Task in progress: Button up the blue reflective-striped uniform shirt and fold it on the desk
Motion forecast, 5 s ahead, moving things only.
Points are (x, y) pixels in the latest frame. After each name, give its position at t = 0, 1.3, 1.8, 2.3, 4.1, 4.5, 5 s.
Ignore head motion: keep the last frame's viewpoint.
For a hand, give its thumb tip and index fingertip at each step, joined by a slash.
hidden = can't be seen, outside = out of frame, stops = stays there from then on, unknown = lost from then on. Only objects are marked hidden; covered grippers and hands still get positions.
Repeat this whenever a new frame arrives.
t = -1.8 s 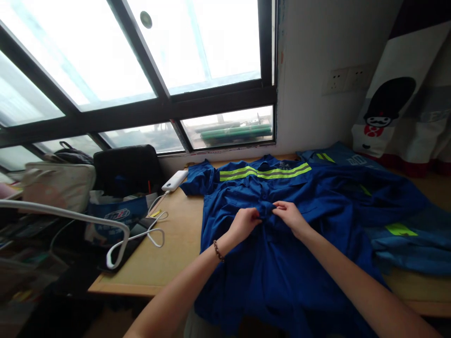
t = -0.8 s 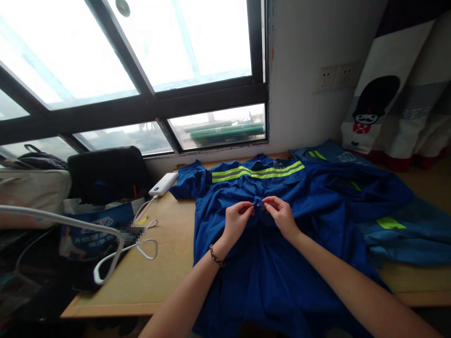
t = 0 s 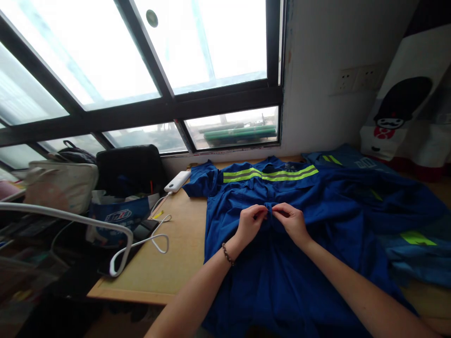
blue uniform shirt with reflective stripes: (275, 232) (274, 231) (276, 231) (273, 232) (274, 237) stops
left hand: (267, 213)/(271, 212) (269, 210)/(266, 215) (268, 217)/(271, 214) (255, 200)/(256, 200) outside (274, 322)/(288, 315) (250, 265)/(248, 256)
right hand: (274, 211)/(271, 211) (273, 212)/(277, 209) (273, 210)/(277, 211) (261, 239)/(266, 234) outside (290, 312)/(286, 297) (291, 283)/(286, 286)

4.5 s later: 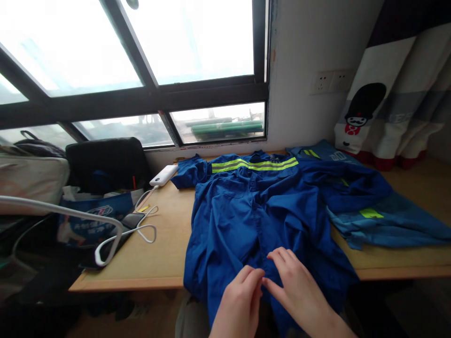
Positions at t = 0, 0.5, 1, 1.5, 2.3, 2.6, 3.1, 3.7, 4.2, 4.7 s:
left hand: (256, 282)/(268, 276) (236, 245)/(235, 238) (234, 238)/(233, 232) (221, 234)/(228, 227) (249, 190)/(248, 187) (254, 197)/(251, 198) (250, 201)/(252, 202) (253, 205)/(255, 205) (251, 204)/(248, 203) (256, 206)/(252, 199)
right hand: (270, 275)/(267, 264) (272, 254)/(267, 258) (277, 210)/(269, 213) (263, 203)/(261, 203) (272, 190)/(266, 189) (269, 192)/(262, 192) (259, 201)/(254, 200) (257, 205)/(257, 205) (254, 208)/(259, 204) (254, 207)/(254, 209)

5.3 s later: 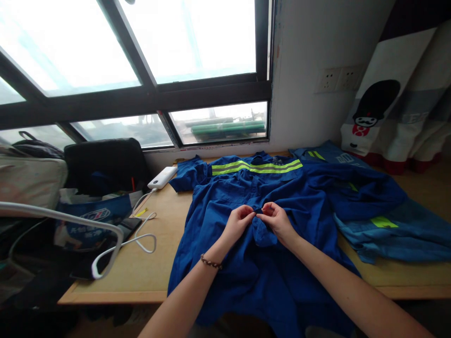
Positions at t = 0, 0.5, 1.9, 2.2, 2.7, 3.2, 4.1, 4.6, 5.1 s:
left hand: (257, 214)/(256, 214) (254, 211)/(254, 214) (248, 212)/(246, 209) (242, 210)/(239, 208) (239, 210)/(238, 208) (238, 205)/(235, 203) (247, 230)/(248, 230) (255, 231)/(257, 229) (246, 230)/(252, 230)
right hand: (260, 214)/(264, 210) (259, 215)/(260, 213) (259, 216)/(260, 218) (252, 239)/(242, 236) (264, 211)/(267, 210) (265, 207)/(266, 202) (272, 204)/(270, 200) (273, 200)/(268, 199) (278, 198)/(282, 197)

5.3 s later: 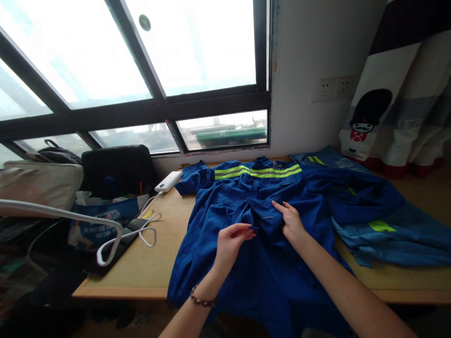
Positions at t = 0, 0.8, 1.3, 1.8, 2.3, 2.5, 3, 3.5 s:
left hand: (250, 230)/(251, 226) (263, 206)/(260, 208) (257, 209)/(255, 211) (255, 208)/(254, 209) (257, 210)/(259, 211) (262, 215)/(260, 212) (256, 211)/(252, 212) (256, 213)/(255, 211)
right hand: (273, 202)/(279, 203) (266, 205)/(264, 206) (263, 208)/(259, 207) (263, 207)/(259, 210) (260, 211)/(261, 214) (262, 216)/(264, 218) (258, 216)/(262, 219) (258, 214)/(262, 223)

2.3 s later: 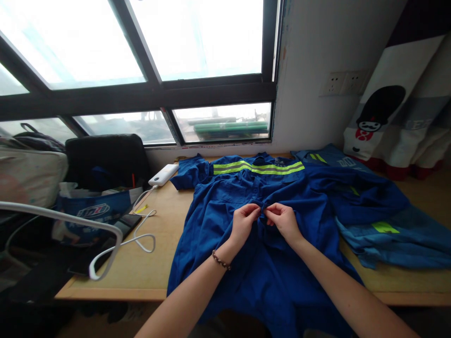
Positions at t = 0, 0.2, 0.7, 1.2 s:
right hand: (264, 210)/(264, 213) (265, 215)/(267, 218) (261, 215)/(265, 218) (262, 213)/(265, 223)

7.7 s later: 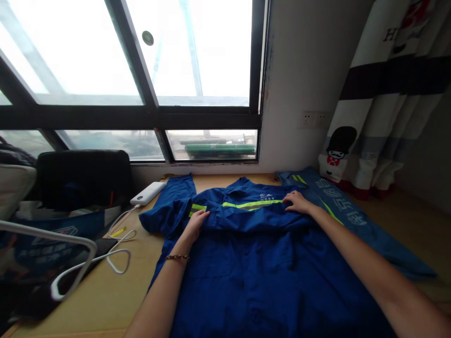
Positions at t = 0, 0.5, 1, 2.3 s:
right hand: (286, 206)/(283, 201) (284, 193)/(284, 192) (273, 204)/(272, 195) (230, 222)/(228, 212)

